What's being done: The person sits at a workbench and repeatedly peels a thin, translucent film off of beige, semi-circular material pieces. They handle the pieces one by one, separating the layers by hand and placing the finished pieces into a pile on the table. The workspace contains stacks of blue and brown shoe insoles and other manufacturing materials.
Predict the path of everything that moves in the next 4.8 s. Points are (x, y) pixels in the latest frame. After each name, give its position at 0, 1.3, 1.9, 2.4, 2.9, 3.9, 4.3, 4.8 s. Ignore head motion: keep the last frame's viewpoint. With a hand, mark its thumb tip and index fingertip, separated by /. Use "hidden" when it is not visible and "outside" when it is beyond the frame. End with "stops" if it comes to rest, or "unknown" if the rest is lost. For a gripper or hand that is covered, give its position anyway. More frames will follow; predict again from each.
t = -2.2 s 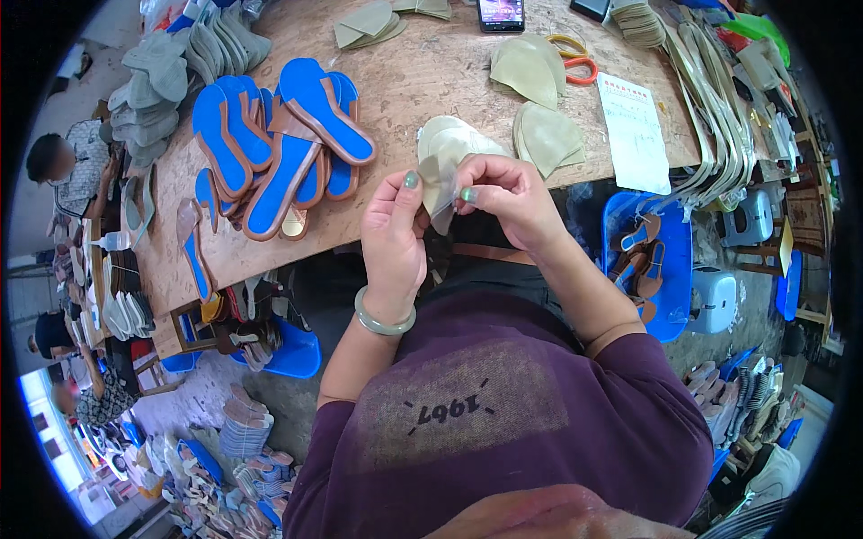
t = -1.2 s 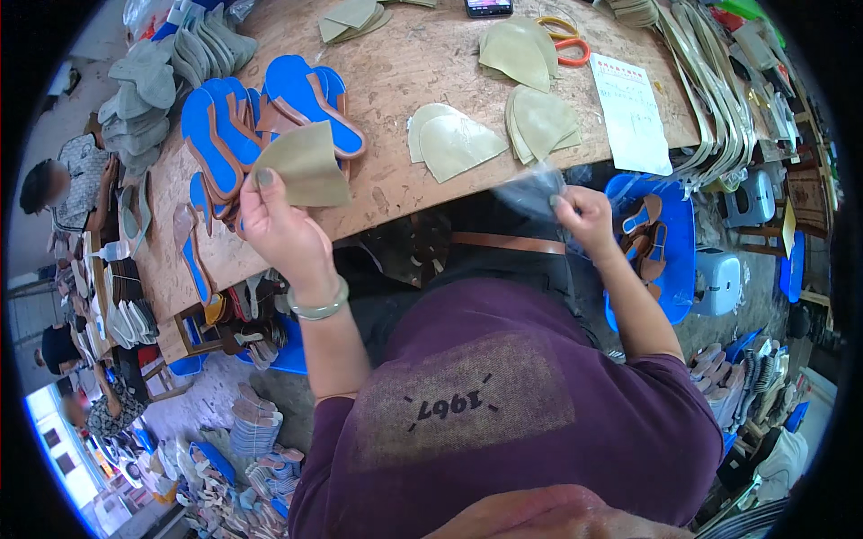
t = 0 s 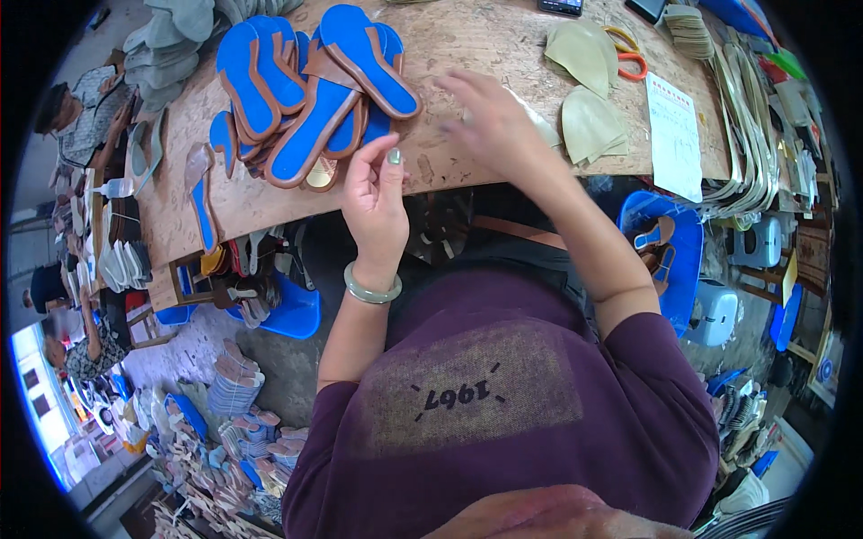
beige semi-circular piece: (539, 125) (509, 102) (517, 110) (499, 131) (510, 129) (490, 149) (497, 149) (514, 146)
left hand: (398, 155)/(397, 137) (480, 139)/(487, 104) (500, 149)/(494, 113) (463, 117)/(483, 113) (498, 148)/(500, 127) (484, 124)/(490, 122) (477, 146)/(478, 127) (494, 161)/(499, 144)
right hand: (444, 124)/(443, 80) (498, 128)/(489, 123) (510, 131)/(505, 128) (508, 146)/(502, 142) (493, 148)/(500, 158) (519, 190)/(515, 168) (508, 178)/(508, 163) (513, 166)/(505, 161)

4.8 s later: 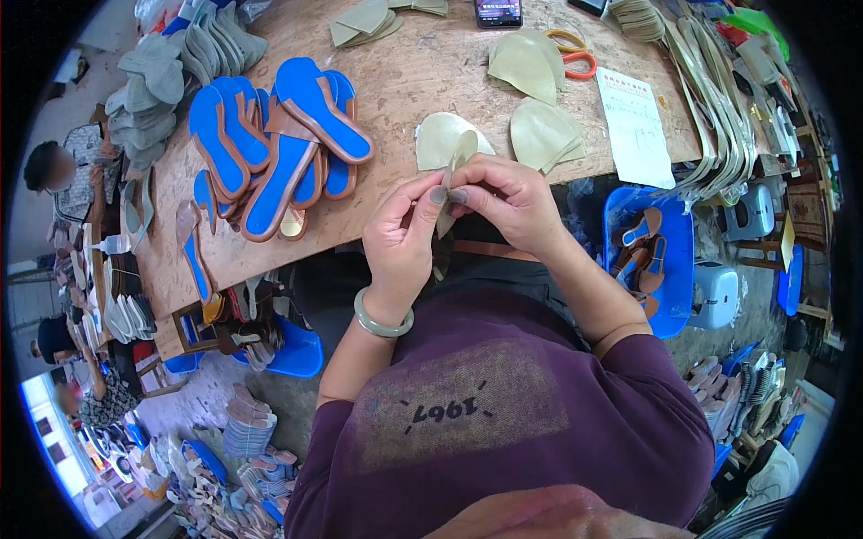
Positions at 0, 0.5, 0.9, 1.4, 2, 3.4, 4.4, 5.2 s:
beige semi-circular piece: (454, 175) (459, 167) (445, 186) (451, 161) (448, 156) (449, 184) (370, 174) (434, 184)
translucent plastic film: hidden hidden hidden hidden hidden (449, 214) (533, 208) hidden
left hand: (438, 193)/(443, 176) (440, 193)/(440, 177) (412, 181)/(419, 171) (440, 198)/(436, 163) (442, 193)/(440, 158) (420, 188)/(429, 168) (332, 168)/(338, 158) (428, 195)/(411, 177)
right hand: (458, 194)/(450, 190) (459, 193)/(455, 185) (481, 159)/(477, 140) (457, 175)/(448, 171) (457, 177)/(450, 175) (461, 204)/(457, 197) (561, 214)/(571, 216) (448, 199)/(439, 181)

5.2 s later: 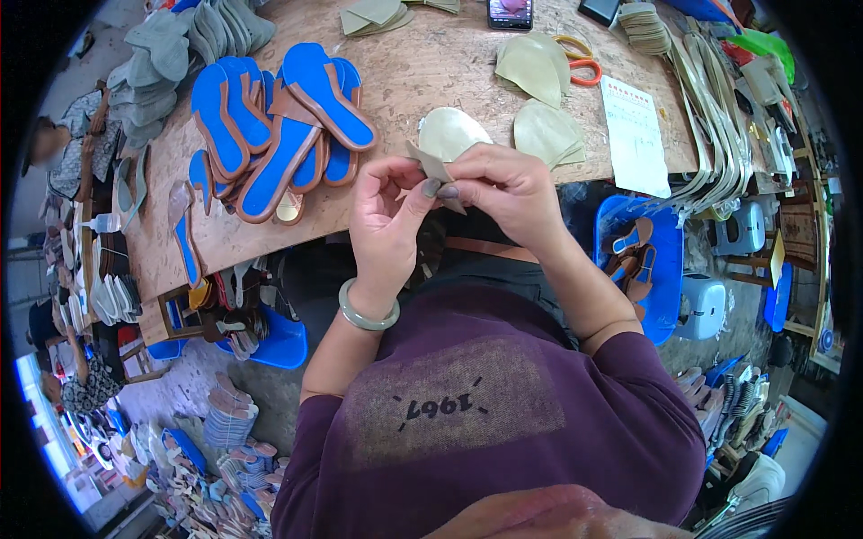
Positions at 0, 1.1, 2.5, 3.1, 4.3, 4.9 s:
beige semi-circular piece: (437, 175) (442, 186) (527, 65) (521, 62) (531, 64) (531, 64)
beige semi-circular piece: (453, 132) (453, 132) (453, 132) (466, 142) (468, 140) (462, 169)
left hand: (431, 186)/(414, 167) (414, 185)/(426, 172) (450, 142)/(432, 113) (441, 130)/(425, 113) (449, 186)/(453, 139) (424, 160)/(438, 151)
right hand: (450, 191)/(442, 172) (464, 187)/(454, 181) (532, 66)/(548, 37) (517, 87)/(517, 60) (467, 166)/(458, 160) (467, 181)/(465, 180)

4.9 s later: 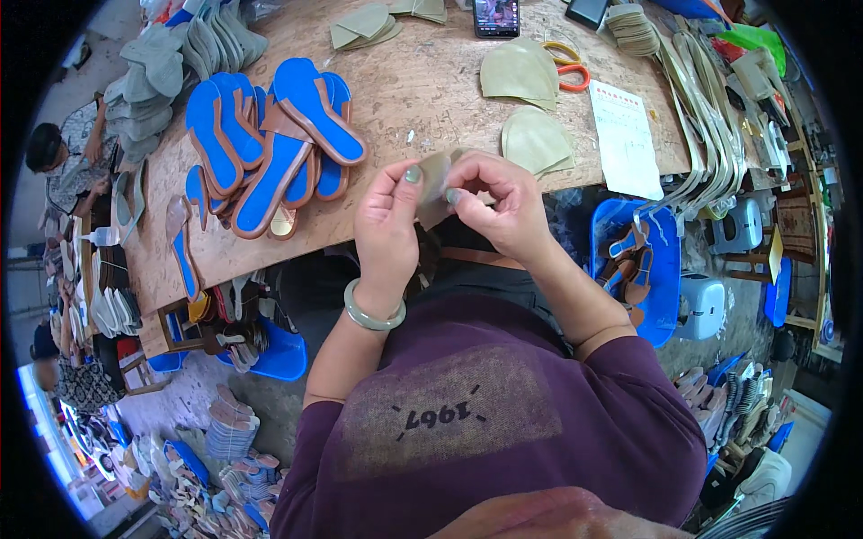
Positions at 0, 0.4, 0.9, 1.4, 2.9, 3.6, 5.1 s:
beige semi-circular piece: (436, 186) (430, 186) (434, 188) (423, 171) (436, 170) (443, 173) (446, 193)
translucent plastic film: (442, 190) (442, 192) (461, 203) (528, 225) hidden hidden hidden
left hand: (412, 174)/(426, 164) (405, 172)/(440, 165) (408, 170)/(419, 162) (390, 146)/(392, 139) (425, 183)/(434, 167) (435, 192)/(433, 164) (450, 188)/(470, 179)
right hand: (454, 193)/(453, 191) (461, 203)/(456, 196) (474, 208)/(487, 225) (530, 223)/(540, 223) (447, 186)/(436, 177) (450, 184)/(437, 183) (466, 184)/(453, 163)

